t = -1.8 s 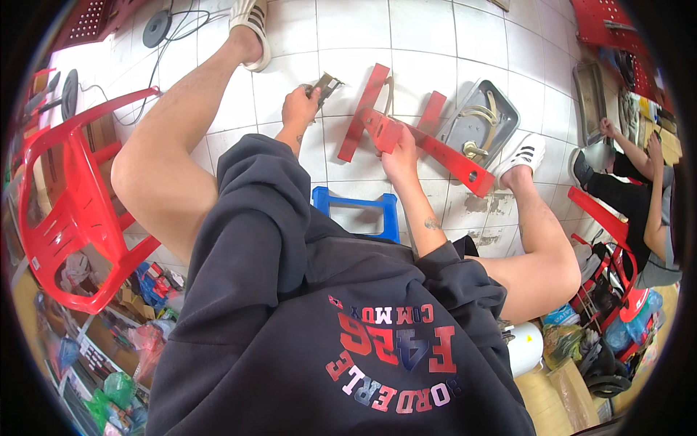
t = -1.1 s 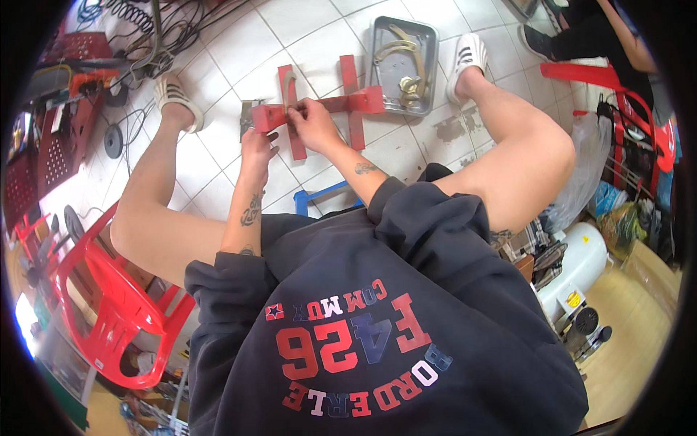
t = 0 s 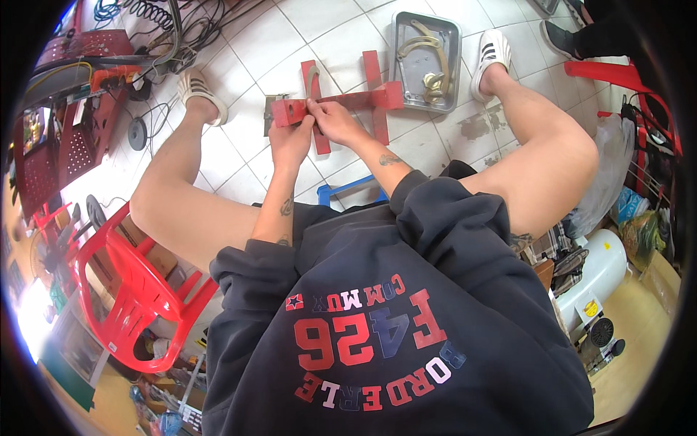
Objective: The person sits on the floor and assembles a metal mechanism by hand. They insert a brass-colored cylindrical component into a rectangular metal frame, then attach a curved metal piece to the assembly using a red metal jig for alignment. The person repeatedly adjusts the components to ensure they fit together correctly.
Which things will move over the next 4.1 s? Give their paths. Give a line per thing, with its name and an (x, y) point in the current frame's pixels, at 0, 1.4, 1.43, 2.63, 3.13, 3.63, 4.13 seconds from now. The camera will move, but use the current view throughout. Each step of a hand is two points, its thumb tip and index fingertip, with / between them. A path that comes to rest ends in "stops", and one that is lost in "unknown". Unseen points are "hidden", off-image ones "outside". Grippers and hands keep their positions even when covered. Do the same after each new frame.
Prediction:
curved brass lever handle: (311, 83) (295, 47) (297, 45) (294, 49) (300, 50) (299, 49) (295, 47)
left hand: (308, 116)/(306, 111) (300, 70)/(311, 80) (300, 71)/(310, 80) (292, 61)/(313, 64) (296, 62)/(316, 64) (295, 63)/(315, 65) (294, 63)/(310, 64)
right hand: (311, 100)/(314, 119) (400, 110)/(404, 117) (402, 106)/(405, 113) outside (316, 109)/(317, 106) (313, 104)/(313, 103) (312, 99)/(315, 114)

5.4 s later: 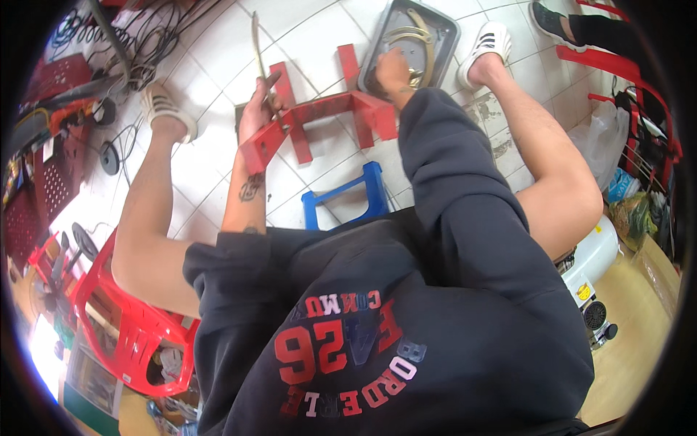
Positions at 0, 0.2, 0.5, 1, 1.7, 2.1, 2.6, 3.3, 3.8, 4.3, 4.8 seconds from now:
curved brass lever handle: (258, 48) (261, 48) (261, 50) (265, 55) (262, 58) (263, 59) (263, 60) stops
steel wrench: hidden (403, 35) (483, 23) (304, 133) (310, 137) (300, 142) (301, 136) (300, 134) (299, 151) (301, 133) (303, 120)
right hand: (385, 54)/(395, 55) (405, 37)/(412, 39) (447, 51)/(435, 23) (305, 138)/(290, 125) (308, 133)/(295, 125) (301, 149)/(293, 125) (301, 144)/(291, 144) (302, 141)/(291, 141) (290, 153)/(287, 139) (309, 153)/(300, 113) (302, 126)/(303, 118)

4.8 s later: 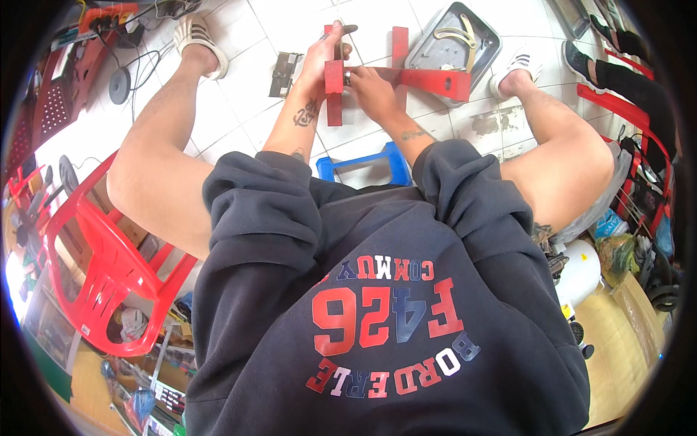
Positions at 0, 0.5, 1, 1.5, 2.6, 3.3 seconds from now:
curved brass lever handle: (337, 12) (336, 9) (337, 12) (337, 37) stops
steel wrench: (351, 78) (349, 95) (361, 81) (383, 52) (350, 62) (354, 60)
right hand: (348, 83)/(350, 77) (344, 104)/(346, 103) (367, 84)/(362, 80) (365, 45)/(372, 60) (345, 66)/(352, 72) (348, 65)/(344, 77)

